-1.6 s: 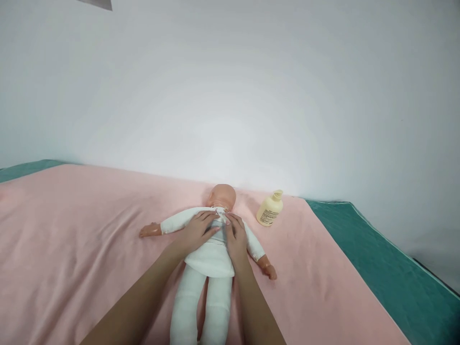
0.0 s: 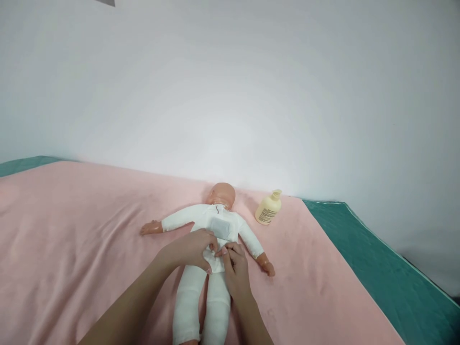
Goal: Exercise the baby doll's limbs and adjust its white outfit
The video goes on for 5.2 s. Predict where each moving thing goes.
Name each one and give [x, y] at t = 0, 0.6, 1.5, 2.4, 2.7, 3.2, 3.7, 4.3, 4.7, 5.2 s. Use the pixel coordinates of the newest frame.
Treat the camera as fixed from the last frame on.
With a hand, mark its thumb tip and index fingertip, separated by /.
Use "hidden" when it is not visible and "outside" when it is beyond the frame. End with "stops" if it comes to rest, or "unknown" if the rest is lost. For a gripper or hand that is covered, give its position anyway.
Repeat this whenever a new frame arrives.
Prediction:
left hand: [217, 271]/[216, 254] [218, 259]/[220, 245] [220, 227]/[218, 229] [221, 227]/[224, 220] [221, 228]/[223, 220] [220, 228]/[223, 219] [221, 230]/[224, 218] [208, 290]/[215, 273] unknown
right hand: [224, 248]/[215, 255] [224, 248]/[217, 246] [232, 232]/[224, 229] [226, 220]/[220, 216] [225, 220]/[218, 217] [223, 221]/[218, 214] [228, 224]/[225, 214] [224, 262]/[214, 268] [220, 261]/[212, 268] [223, 252]/[213, 256]

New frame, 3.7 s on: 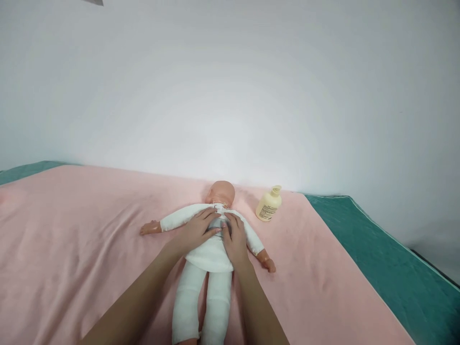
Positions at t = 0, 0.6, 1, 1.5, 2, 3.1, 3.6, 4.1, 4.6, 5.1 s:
left hand: [219, 228]/[223, 216] [205, 288]/[213, 271] unknown
right hand: [226, 222]/[223, 213] [222, 260]/[212, 266] [219, 259]/[211, 266] [222, 250]/[212, 254] [225, 246]/[216, 246] [227, 215]/[219, 220] [224, 217]/[217, 222] [222, 216]/[216, 216] [222, 216]/[218, 211] [234, 221]/[227, 214]

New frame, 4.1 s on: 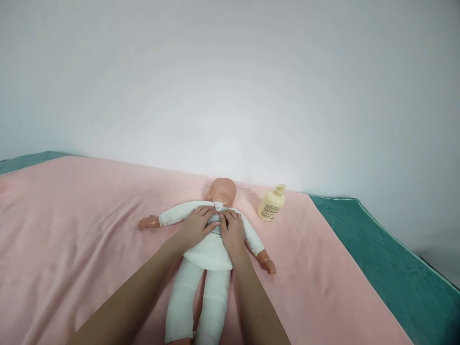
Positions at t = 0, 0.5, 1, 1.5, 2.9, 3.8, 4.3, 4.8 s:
left hand: [218, 222]/[220, 212] [218, 221]/[220, 210] [218, 223]/[220, 209] [205, 270]/[208, 265] [214, 248]/[212, 246] [219, 217]/[215, 227] [222, 223]/[223, 218] [221, 226]/[223, 213]
right hand: [223, 214]/[217, 213] [222, 214]/[218, 208] [235, 219]/[228, 212] [225, 252]/[212, 258] [223, 242]/[214, 242] [235, 221]/[226, 221] [226, 211]/[219, 219] [225, 213]/[219, 211]

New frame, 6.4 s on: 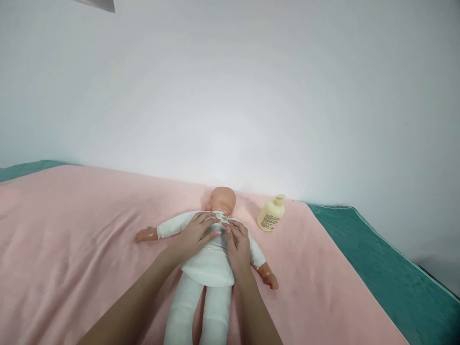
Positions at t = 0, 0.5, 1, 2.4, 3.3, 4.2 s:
left hand: [219, 231]/[222, 222] [205, 285]/[212, 278] [204, 283]/[212, 278] [212, 253]/[212, 254] [215, 249]/[214, 250] [217, 231]/[219, 227]
right hand: [230, 226]/[222, 223] [220, 270]/[218, 286] [220, 270]/[225, 285] [224, 248]/[216, 254] [223, 241]/[219, 253] [223, 232]/[219, 227]

